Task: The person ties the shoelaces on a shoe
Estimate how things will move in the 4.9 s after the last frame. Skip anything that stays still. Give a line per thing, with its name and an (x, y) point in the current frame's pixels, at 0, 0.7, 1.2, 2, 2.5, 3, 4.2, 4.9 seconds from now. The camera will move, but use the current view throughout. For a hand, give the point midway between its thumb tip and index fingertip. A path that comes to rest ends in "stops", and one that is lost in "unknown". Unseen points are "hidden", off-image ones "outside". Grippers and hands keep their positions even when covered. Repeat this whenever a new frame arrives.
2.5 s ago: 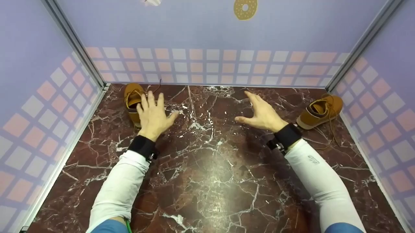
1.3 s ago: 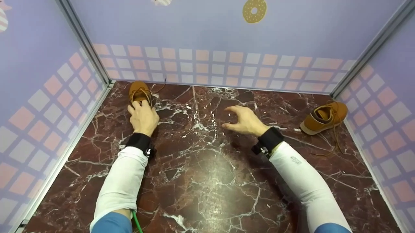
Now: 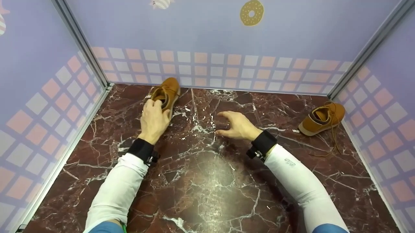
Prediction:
tan suede shoe: (166, 97) (198, 106) (210, 114) (215, 127) (217, 129) (227, 137) (229, 143) (228, 146)
brown shoelace: (168, 89) (202, 98) (212, 106) (216, 122) (218, 124) (230, 129) (232, 134) (230, 134)
left hand: (163, 106) (191, 117) (202, 125) (218, 144) (221, 152) (231, 158) (232, 158) (218, 135)
right hand: (215, 121) (215, 119) (216, 116) (220, 120) (222, 124) (232, 131) (239, 137) (241, 134)

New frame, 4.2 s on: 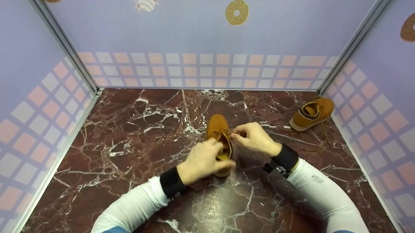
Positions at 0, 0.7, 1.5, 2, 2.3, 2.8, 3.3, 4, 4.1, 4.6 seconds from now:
left hand: (224, 157) (210, 135) (195, 129) (195, 137) (192, 130) (191, 122) (200, 116) (205, 117) (207, 114) (214, 107)
right hand: (230, 135) (232, 133) (238, 135) (241, 139) (244, 133) (243, 123) (242, 117) (242, 111) (242, 110) (243, 107)

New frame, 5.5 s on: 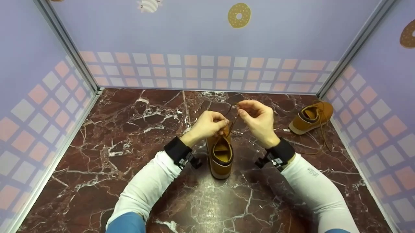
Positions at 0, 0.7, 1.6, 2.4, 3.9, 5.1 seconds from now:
right hand: (237, 105) (219, 101) (225, 115) (230, 131) (231, 109) (223, 128)

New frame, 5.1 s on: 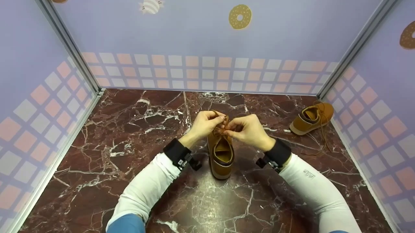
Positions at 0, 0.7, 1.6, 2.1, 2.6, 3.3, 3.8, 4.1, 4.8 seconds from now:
brown shoelace: (224, 127) (224, 127) (224, 128) (225, 121) (225, 122) (222, 137) stops
left hand: (223, 116) (220, 116) (219, 115) (216, 113) (202, 105) (193, 116) (190, 119) (195, 124) (189, 117)
right hand: (224, 129) (227, 131) (230, 130) (243, 108) (252, 99) (257, 111) (255, 118) (250, 122) (243, 122)

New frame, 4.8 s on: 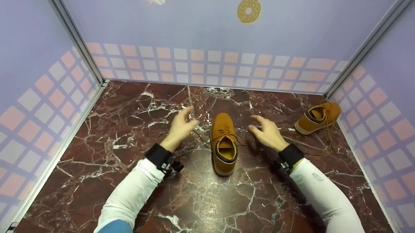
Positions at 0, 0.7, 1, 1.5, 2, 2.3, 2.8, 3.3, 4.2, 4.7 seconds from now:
left hand: (193, 112) (214, 136) (212, 135) (213, 137) (213, 141) (215, 136) (218, 125) (221, 123) stops
right hand: (248, 119) (237, 122) (236, 125) (237, 125) (237, 126) (236, 127) (235, 128) (234, 129) (238, 142) (243, 134)

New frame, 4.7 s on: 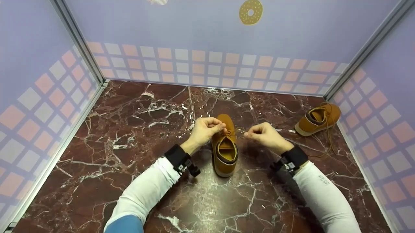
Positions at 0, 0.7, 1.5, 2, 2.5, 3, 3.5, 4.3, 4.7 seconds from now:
left hand: (223, 124) (225, 125) (226, 126) (224, 124) (226, 122) (225, 123) (225, 124) (216, 131) (213, 127)
right hand: (244, 136) (242, 114) (209, 105) (201, 110) (220, 118) (224, 123) stops

